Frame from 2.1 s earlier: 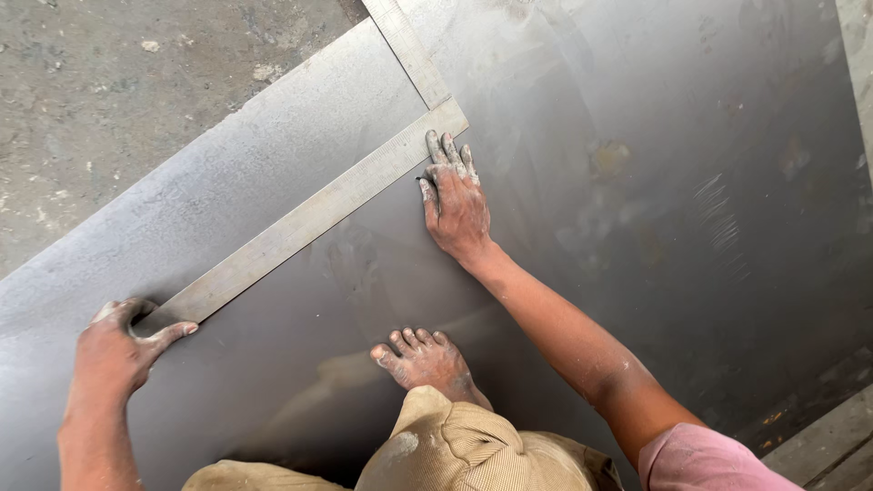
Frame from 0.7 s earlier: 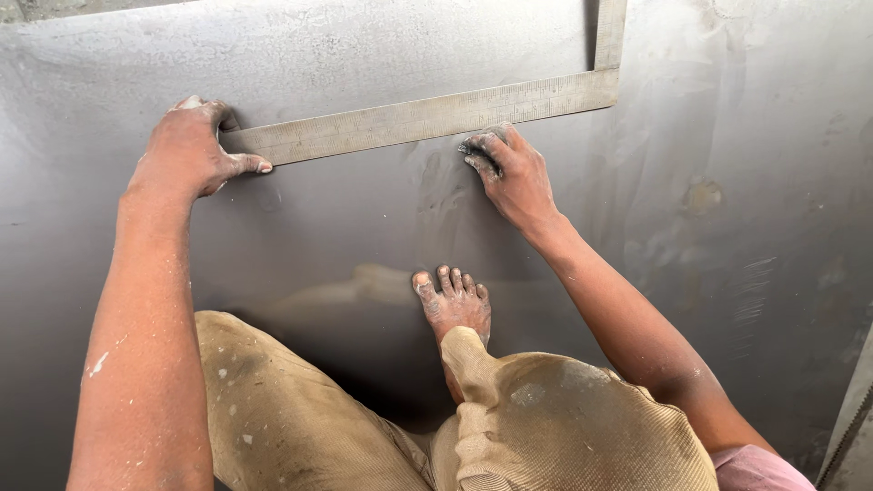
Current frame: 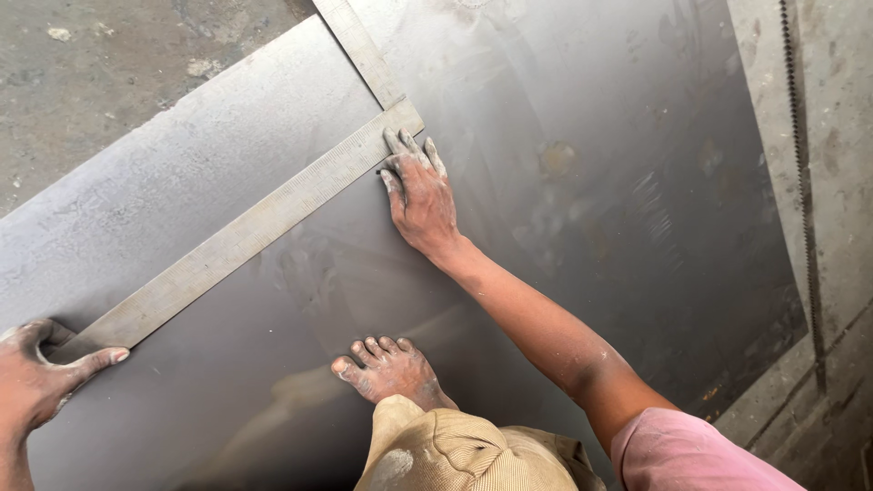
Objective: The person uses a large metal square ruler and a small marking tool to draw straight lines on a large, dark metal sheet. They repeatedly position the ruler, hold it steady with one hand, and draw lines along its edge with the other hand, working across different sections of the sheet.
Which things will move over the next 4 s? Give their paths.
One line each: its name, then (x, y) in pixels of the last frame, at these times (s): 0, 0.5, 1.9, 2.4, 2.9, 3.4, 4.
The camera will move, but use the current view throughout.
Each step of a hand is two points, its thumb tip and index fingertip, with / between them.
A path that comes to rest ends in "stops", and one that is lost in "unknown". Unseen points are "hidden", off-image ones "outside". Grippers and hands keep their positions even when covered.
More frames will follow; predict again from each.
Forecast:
L-shaped metal square ruler: (259, 225) (255, 228) (252, 211) (253, 215) (253, 211) (271, 212) (225, 251)
small dark marking tool: (381, 170) (379, 176) (228, 266) (239, 260) (239, 259) (260, 363) (71, 410)
left hand: (127, 356)/(69, 351) (129, 362)/(64, 351) (129, 344)/(67, 317) (134, 344)/(70, 315) (132, 341)/(61, 309) (148, 327)/(76, 300) (144, 291)/(117, 300)
right hand: (391, 175)/(391, 159) (388, 178)/(388, 172) (244, 269)/(233, 258) (258, 253)/(249, 248) (255, 260)/(246, 247) (276, 367)/(263, 356) (92, 413)/(82, 401)

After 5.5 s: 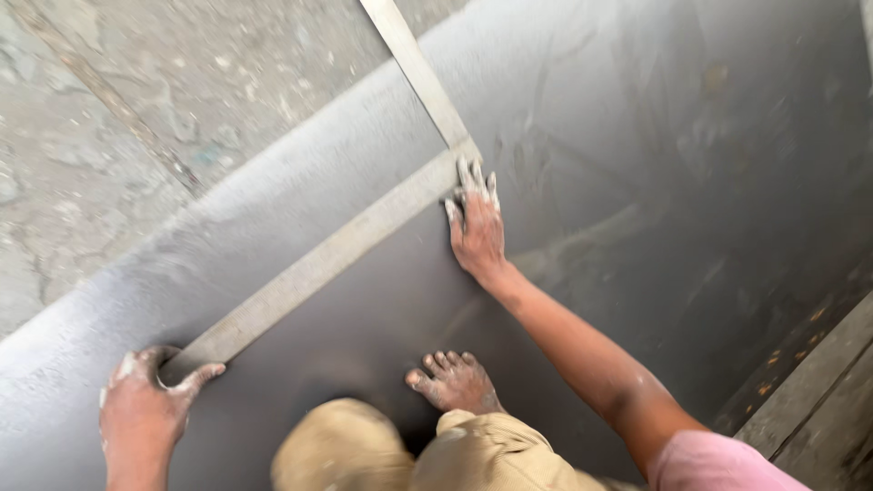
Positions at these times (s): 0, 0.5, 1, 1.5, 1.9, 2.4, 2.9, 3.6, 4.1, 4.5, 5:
L-shaped metal square ruler: (331, 258) (329, 246) (344, 218) (325, 219) (324, 224) (324, 233) (319, 228) (323, 214) (336, 212) (338, 211) (323, 220)
small dark marking tool: (446, 202) (433, 190) (431, 248) (295, 275) (302, 269) (282, 302) (281, 301) (327, 271) (367, 247) (398, 221) (377, 255)
left hand: (222, 366)/(169, 353) (217, 371)/(163, 361) (221, 342)/(166, 319) (217, 332)/(160, 306) (218, 334)/(158, 308) (220, 335)/(158, 306) (218, 338)/(158, 313) (213, 335)/(162, 309) (219, 331)/(171, 310) (223, 332)/(172, 313) (215, 339)/(168, 321)
right hand: (448, 203)/(457, 180) (444, 190)/(448, 178) (436, 248)/(432, 239) (307, 277)/(299, 266) (321, 267)/(311, 260) (299, 302)/(292, 292) (297, 305)/(282, 297) (342, 275)/(331, 263) (378, 252)/(371, 239) (406, 225)/(402, 218) (387, 259)/(380, 247)

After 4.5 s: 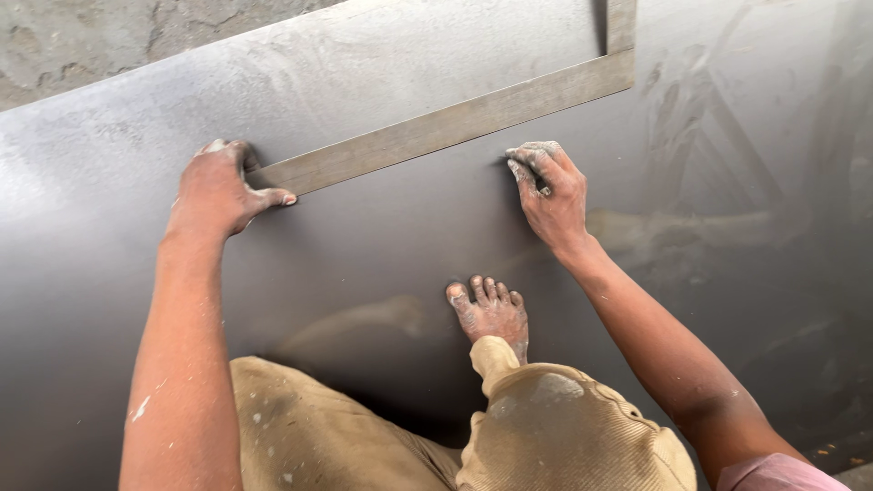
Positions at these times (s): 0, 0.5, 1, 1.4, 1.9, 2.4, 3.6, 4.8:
L-shaped metal square ruler: (443, 128) (424, 134) (453, 119) (449, 115) (447, 124) (447, 116) (443, 115) (465, 114)
small dark marking tool: (510, 155) (472, 185) (407, 166) (406, 160) (397, 162) (389, 165) (370, 169) hidden
left hand: (294, 205)/(253, 167) (283, 209)/(247, 174) (306, 194)/(265, 152) (307, 193)/(262, 148) (308, 194)/(260, 148) (309, 190)/(264, 144) (308, 191)/(264, 145) (313, 185)/(268, 138)
right hand: (515, 164)/(516, 153) (480, 193)/(479, 178) (417, 171)/(412, 158) (421, 165)/(414, 152) (448, 202)/(436, 193) (405, 169)/(401, 158) (390, 178)/(384, 163) (413, 263)/(404, 258)

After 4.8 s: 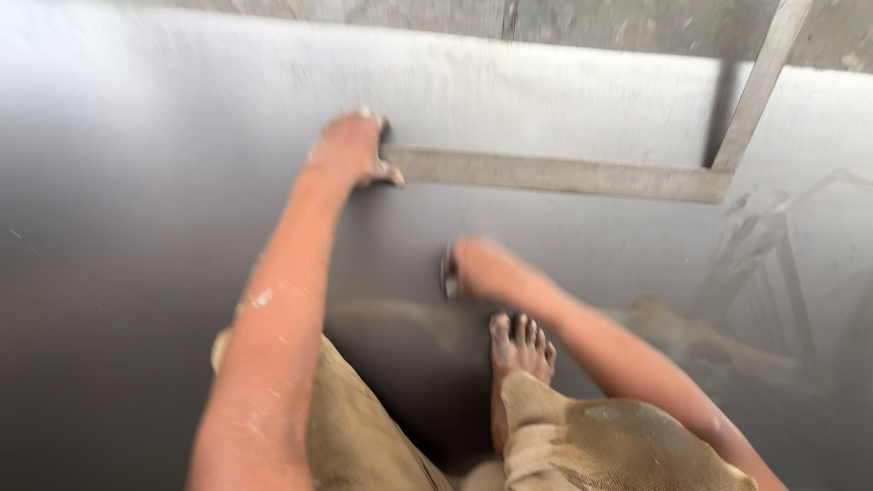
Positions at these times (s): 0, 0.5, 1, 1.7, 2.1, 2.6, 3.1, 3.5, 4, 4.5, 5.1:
L-shaped metal square ruler: (548, 175) (564, 187) (534, 172) (526, 169) (525, 163) (528, 174) (513, 200) (563, 230) (539, 195) (543, 183) (542, 180)
small dark marking tool: hidden (490, 234) (475, 193) (489, 203) (489, 186) (492, 255) (654, 217) (747, 113) (627, 210) (642, 213) (655, 210)
left hand: (398, 188)/(376, 137) (401, 190)/(382, 136) (395, 194)/(373, 142) (390, 188)/(366, 144) (391, 184)/(369, 140) (384, 184)/(361, 141) (374, 199)/(349, 154) (410, 197)/(388, 172) (395, 189)/(365, 152) (374, 178)/(355, 133) (365, 180)/(343, 133)
right hand: (459, 285)/(451, 277) (493, 238)/(489, 219) (483, 205)/(483, 192) (491, 215)/(492, 202) (494, 199)/(499, 189) (502, 259)/(504, 248) (664, 223)/(671, 197) (755, 114)/(752, 109) (630, 224)/(652, 209) (644, 223)/(665, 213) (658, 219)/(662, 215)

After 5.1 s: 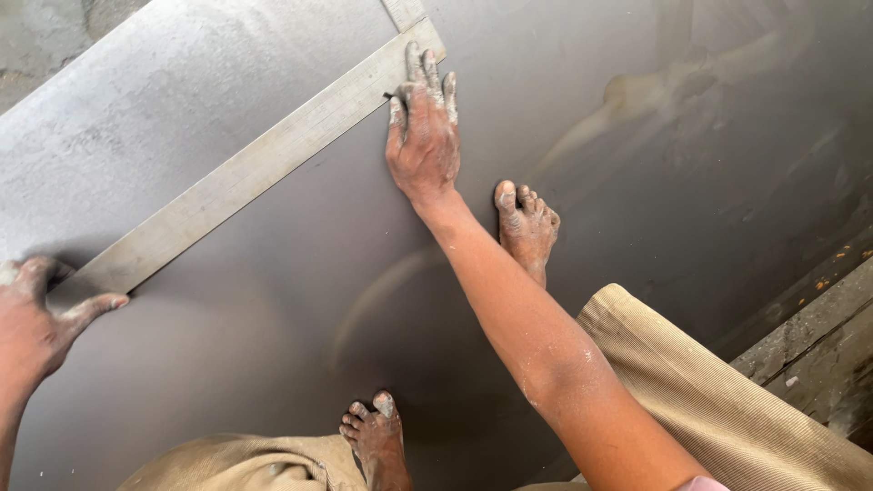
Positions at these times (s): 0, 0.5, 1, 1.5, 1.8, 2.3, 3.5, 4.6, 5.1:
L-shaped metal square ruler: (266, 161) (263, 161) (254, 174) (271, 170) (249, 192) (264, 176) (247, 197) (241, 188) (255, 177)
small dark marking tool: (389, 95) (384, 77) (285, 245) (410, 65) (391, 105) (395, 94) (188, 287) (206, 254) (239, 245)
left hand: (126, 302)/(63, 283) (164, 295)/(100, 268) (186, 285)/(135, 266) (176, 296)/(120, 270) (126, 345)/(106, 314) (116, 346)/(137, 318) (161, 313)/(106, 292) (154, 305)/(98, 284) (161, 300)/(109, 282)
right hand: (401, 103)/(402, 94) (386, 83)/(402, 54) (293, 246)/(280, 238) (404, 79)/(432, 45) (400, 111)/(417, 78) (403, 98)/(402, 90) (201, 285)/(188, 280) (220, 254)/(207, 248) (266, 253)/(255, 249)

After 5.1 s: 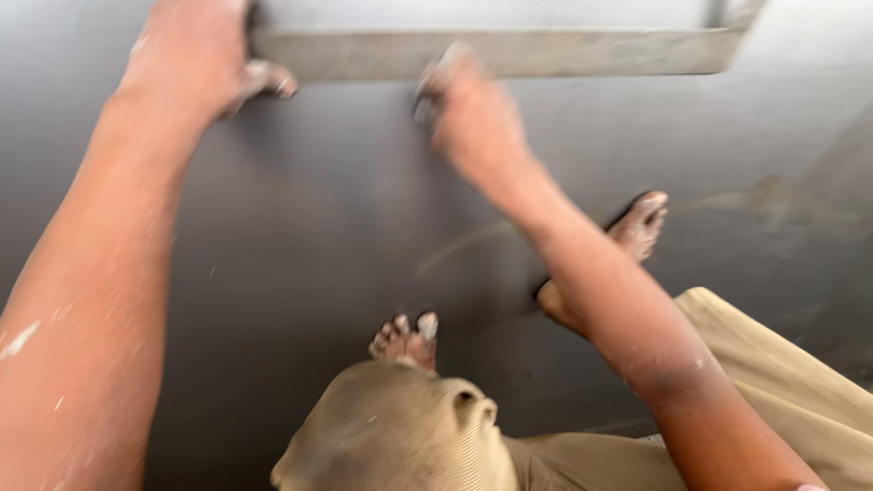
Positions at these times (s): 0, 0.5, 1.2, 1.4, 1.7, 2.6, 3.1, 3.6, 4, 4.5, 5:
L-shaped metal square ruler: (494, 53) (503, 48) (507, 52) (502, 48) (499, 40) (497, 43) (508, 40) (505, 41) (504, 35) (512, 40) (514, 40)
small dark marking tool: (421, 104) (449, 88) (433, 109) (429, 114) (419, 76) (436, 77) (392, 79) (383, 75) (376, 73) (382, 70) (385, 80)
left hand: (296, 96)/(250, 33) (293, 96)/(251, 25) (295, 87)/(250, 24) (293, 88)/(250, 22) (295, 81)/(253, 12) (290, 79)/(243, 23) (299, 76)/(258, 12) (301, 77)/(253, 16) (305, 73)/(249, 22) (310, 73)/(251, 41) (310, 76)/(264, 12)
right hand: (440, 131)/(433, 120) (454, 102)/(460, 85) (460, 168)/(460, 154) (434, 135)/(439, 118) (434, 89)/(435, 74) (458, 85)/(461, 72) (405, 98)/(409, 80) (422, 177)/(424, 167) (397, 85)/(399, 71) (410, 92)/(408, 80) (398, 91)/(403, 75)

